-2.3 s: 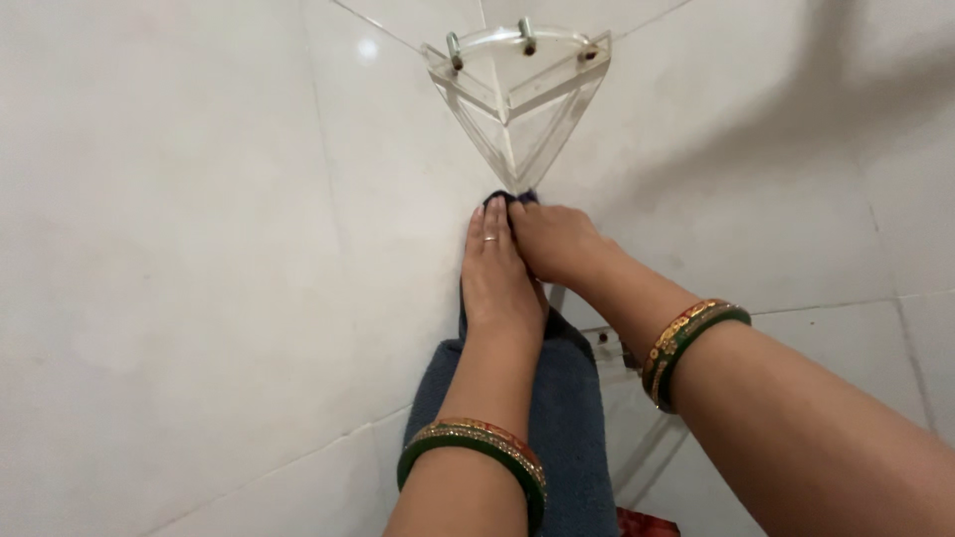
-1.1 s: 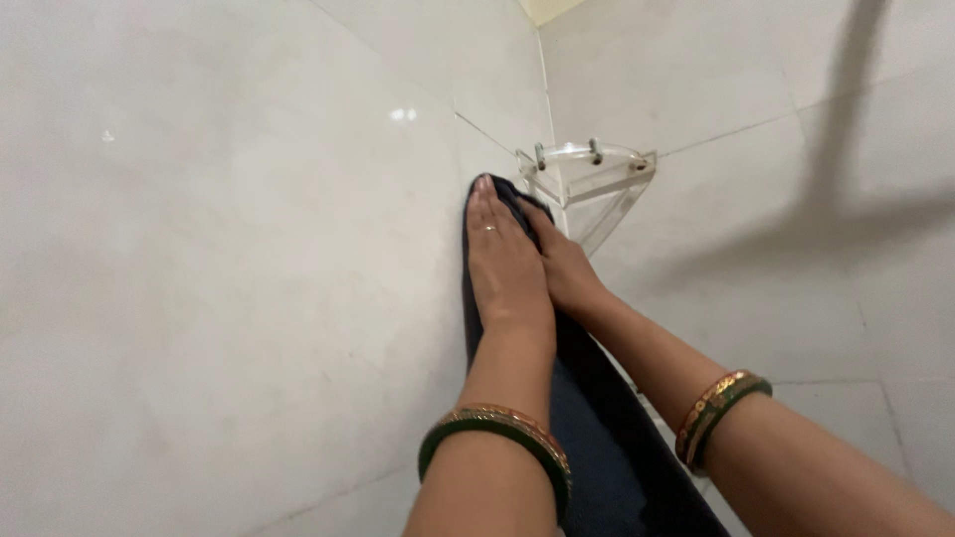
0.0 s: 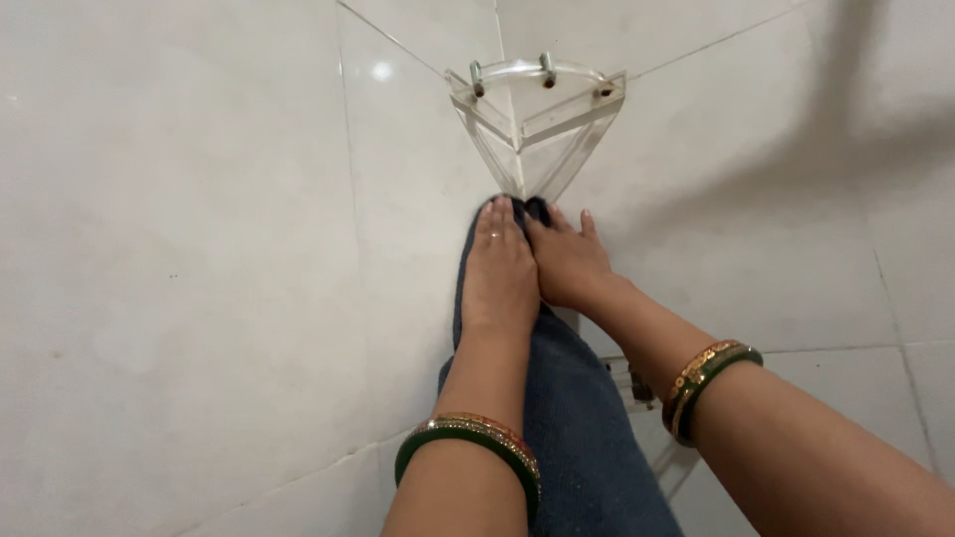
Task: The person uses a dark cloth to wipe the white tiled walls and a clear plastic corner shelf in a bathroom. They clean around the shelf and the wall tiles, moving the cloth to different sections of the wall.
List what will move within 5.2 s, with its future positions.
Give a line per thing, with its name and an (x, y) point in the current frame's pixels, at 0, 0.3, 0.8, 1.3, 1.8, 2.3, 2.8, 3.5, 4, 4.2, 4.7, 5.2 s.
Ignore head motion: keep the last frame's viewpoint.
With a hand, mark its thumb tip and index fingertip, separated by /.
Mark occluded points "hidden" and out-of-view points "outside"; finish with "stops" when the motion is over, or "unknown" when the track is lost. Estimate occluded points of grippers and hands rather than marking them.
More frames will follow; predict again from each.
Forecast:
dark blue cloth: (570, 395) (566, 418) (559, 407) (551, 401) (466, 337) (454, 322) (454, 336) (453, 356) (452, 345) (453, 342) (459, 348) (457, 350)
left hand: (531, 258)/(517, 212) (539, 286)/(531, 249) (553, 312)/(553, 293) (576, 338)/(587, 287) (590, 297)/(565, 246) (562, 268)/(534, 205) (560, 271)/(531, 213) (558, 306)/(541, 262) (562, 301)/(560, 253) (564, 302)/(563, 253) (559, 307)/(549, 253) (555, 313)/(546, 262)
right hand: (529, 267)/(526, 217) (544, 293)/(537, 254) (568, 312)/(572, 290) (588, 290)/(634, 227) (584, 275)/(594, 211) (546, 232)/(556, 171) (541, 239)/(551, 181) (549, 287)/(558, 233) (561, 263)/(608, 205) (562, 262)/(596, 206) (551, 263)/(552, 217) (541, 277)/(534, 235)

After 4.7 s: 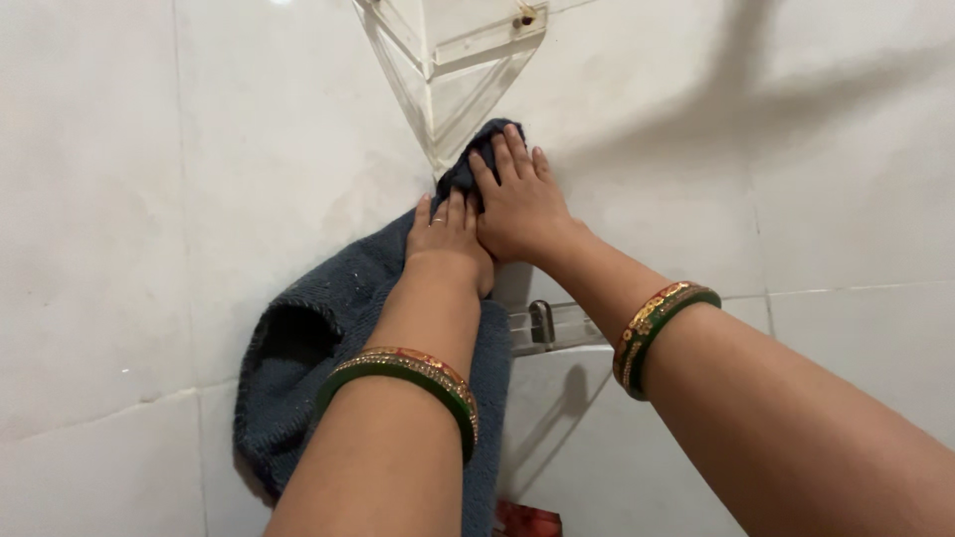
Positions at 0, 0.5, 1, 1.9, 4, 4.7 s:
dark blue cloth: (358, 298) (356, 301) (336, 300) (373, 288) outside outside
left hand: (479, 255)/(472, 193) (474, 262)/(467, 204) (490, 289)/(489, 233) (489, 246)/(476, 143) (529, 359)/(572, 288) (474, 389)/(491, 298)
right hand: (474, 204)/(478, 151) (461, 220)/(455, 171) (494, 254)/(502, 183) (484, 152)/(490, 88) (589, 283)/(587, 298) (517, 318)/(498, 252)

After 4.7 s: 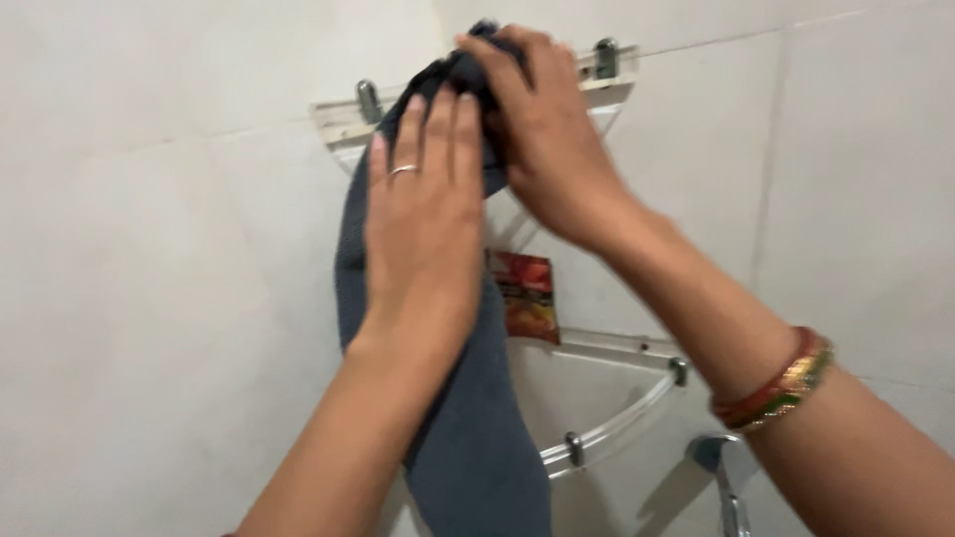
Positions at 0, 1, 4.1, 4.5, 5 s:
dark blue cloth: (480, 351) (384, 350) (459, 415) (450, 395) (459, 364)
left hand: (452, 191)/(461, 95) (459, 177)/(458, 128) (412, 178)/(399, 142) (426, 180)/(403, 130) (403, 164)/(405, 134)
right hand: (495, 113)/(467, 31) (498, 141)/(484, 112) (468, 169)/(443, 163) (484, 179)/(438, 138) (486, 167)/(462, 148)

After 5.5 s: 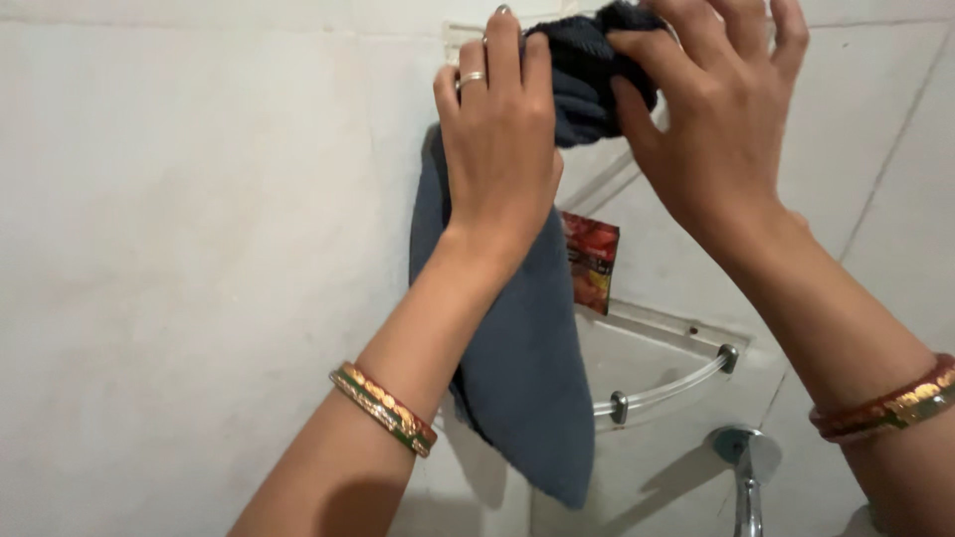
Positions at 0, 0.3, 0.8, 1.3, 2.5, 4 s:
dark blue cloth: (522, 291) (512, 309) (585, 293) (567, 279) (479, 287) (492, 296)
left hand: (519, 110)/(534, 38) (552, 126)/(578, 50) (619, 99)/(619, 74) (613, 70)/(615, 58) (448, 84)/(441, 29) (514, 159)/(564, 87)
right hand: (640, 91)/(632, 63) (654, 97)/(647, 61) (653, 98)/(656, 78) (657, 89)/(648, 54) (539, 49)/outside (635, 78)/outside

